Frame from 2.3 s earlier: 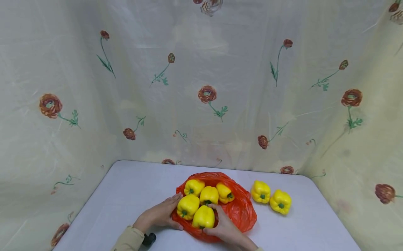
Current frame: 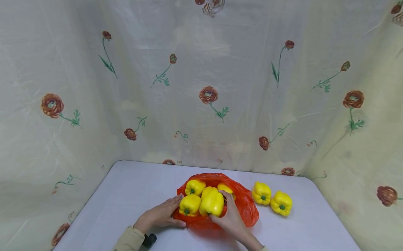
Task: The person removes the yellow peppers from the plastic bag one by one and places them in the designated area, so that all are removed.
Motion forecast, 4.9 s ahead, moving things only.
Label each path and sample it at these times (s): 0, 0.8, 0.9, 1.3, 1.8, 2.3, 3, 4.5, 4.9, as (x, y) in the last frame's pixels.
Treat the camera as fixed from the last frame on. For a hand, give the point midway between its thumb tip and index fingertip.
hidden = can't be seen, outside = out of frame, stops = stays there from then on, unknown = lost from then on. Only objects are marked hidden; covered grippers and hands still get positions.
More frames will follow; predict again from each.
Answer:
yellow bell pepper: (212, 204) (220, 201) (220, 202) (220, 205) (224, 205) (238, 196) (269, 186) (303, 195) (305, 199)
right hand: (217, 197) (225, 193) (225, 194) (224, 196) (228, 196) (242, 188) (271, 179) (307, 186) (309, 190)

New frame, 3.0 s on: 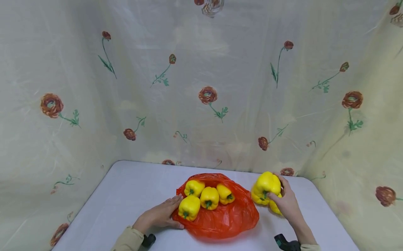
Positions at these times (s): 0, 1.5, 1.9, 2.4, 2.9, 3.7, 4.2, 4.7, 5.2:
yellow bell pepper: (268, 186) (302, 195) (304, 199) (304, 206) (302, 209) stops
right hand: (270, 179) (306, 186) (308, 190) (308, 197) (305, 200) (304, 199) (305, 198) (307, 193) (309, 189)

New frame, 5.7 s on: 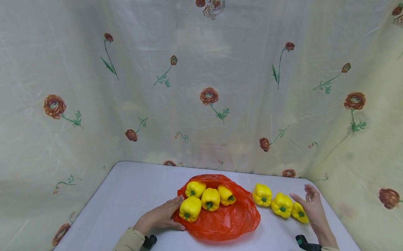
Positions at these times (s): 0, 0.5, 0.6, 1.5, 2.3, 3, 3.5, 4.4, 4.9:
right hand: (299, 184) (280, 180) (274, 180) (239, 190) (222, 194) (203, 197) (197, 198) (195, 200) (197, 203)

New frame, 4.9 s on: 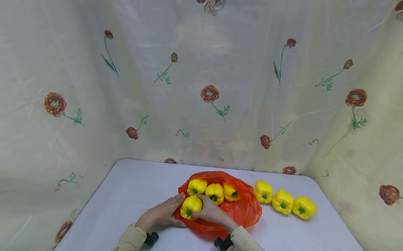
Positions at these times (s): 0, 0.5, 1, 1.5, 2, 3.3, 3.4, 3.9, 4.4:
yellow bell pepper: (191, 207) (192, 208) (193, 206) (195, 206) (199, 206) (233, 206) (238, 206) (259, 204) (276, 208)
right hand: (198, 200) (199, 199) (200, 197) (201, 197) (205, 196) (236, 197) (240, 196) (261, 195) (277, 198)

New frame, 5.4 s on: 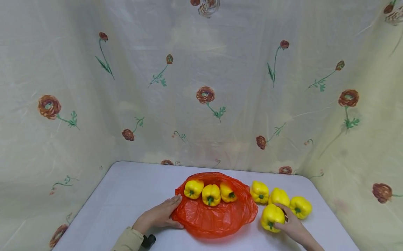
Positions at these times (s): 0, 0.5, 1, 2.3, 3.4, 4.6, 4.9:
right hand: (272, 208) (272, 210) (272, 211) (273, 201) (258, 180) (227, 176) (225, 181)

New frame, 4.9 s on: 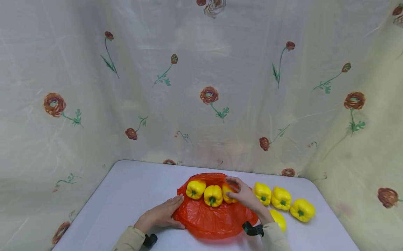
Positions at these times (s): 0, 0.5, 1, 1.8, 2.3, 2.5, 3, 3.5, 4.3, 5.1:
yellow bell pepper: (230, 193) (230, 193) (230, 193) (231, 193) (231, 194) (231, 193) (231, 199) (230, 204) (229, 207) (228, 208)
right hand: (227, 181) (229, 184) (230, 185) (230, 185) (230, 186) (230, 186) (230, 189) (230, 195) (229, 198) (229, 199)

